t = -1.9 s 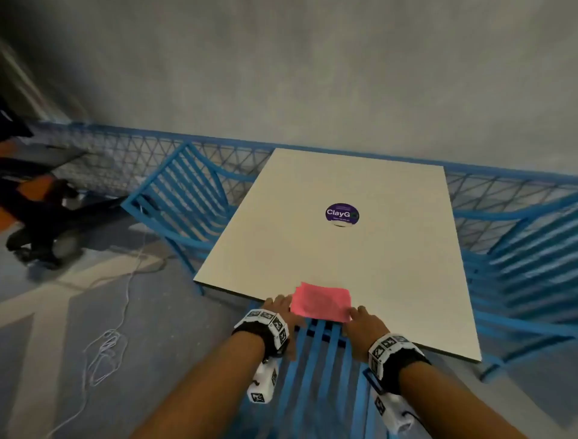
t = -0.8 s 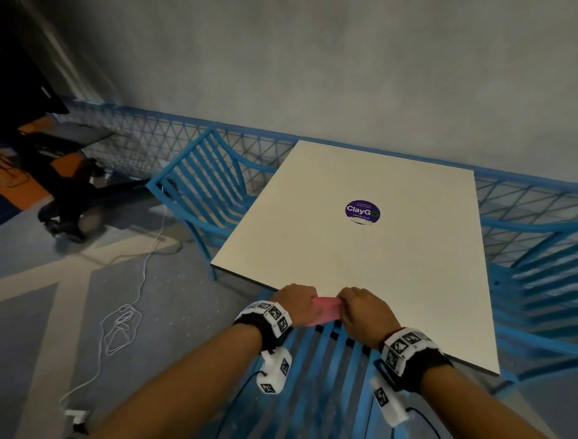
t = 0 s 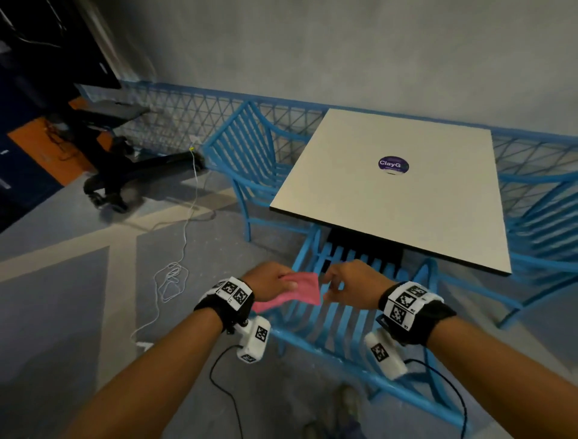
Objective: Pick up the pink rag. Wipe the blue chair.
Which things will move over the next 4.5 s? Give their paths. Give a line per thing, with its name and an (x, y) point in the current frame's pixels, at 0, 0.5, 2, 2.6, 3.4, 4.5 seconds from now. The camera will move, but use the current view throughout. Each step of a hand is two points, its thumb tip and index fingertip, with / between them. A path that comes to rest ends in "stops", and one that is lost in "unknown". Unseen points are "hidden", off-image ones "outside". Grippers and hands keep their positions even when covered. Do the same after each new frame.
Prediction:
pink rag: (294, 290) (273, 320) (358, 363) (443, 387) (449, 413) outside
left hand: (297, 285)/(287, 291) (290, 320)/(288, 324) (371, 364)/(370, 371) (439, 362)/(433, 374) (467, 417)/(458, 416) (478, 432)/outside
right hand: (325, 295)/(326, 287) (363, 340)/(345, 322) (451, 402)/(448, 383) (507, 406)/(495, 388) (530, 436)/(513, 414) (504, 418)/(498, 411)

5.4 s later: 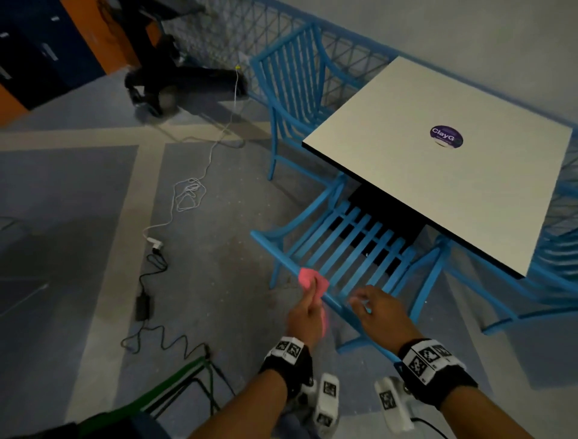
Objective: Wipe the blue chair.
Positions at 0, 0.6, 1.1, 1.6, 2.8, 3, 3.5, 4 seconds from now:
pink rag: (315, 290) (258, 246) (342, 350) (357, 327) (451, 421) (390, 344) (247, 217) (228, 226)
left hand: (317, 293)/(328, 281) (260, 241)/(261, 225) (355, 336)/(354, 332) (368, 344)/(379, 331) (452, 404)/(481, 412) (392, 335)/(407, 329) (237, 226)/(252, 212) (225, 222)/(224, 218)
right hand: (353, 298)/(355, 295) (358, 297)/(359, 291) (416, 344)/(416, 334) (462, 387)/(465, 377) (504, 393)/(491, 385) (482, 377)/(475, 374) (392, 307)/(391, 314) (346, 262)/(346, 263)

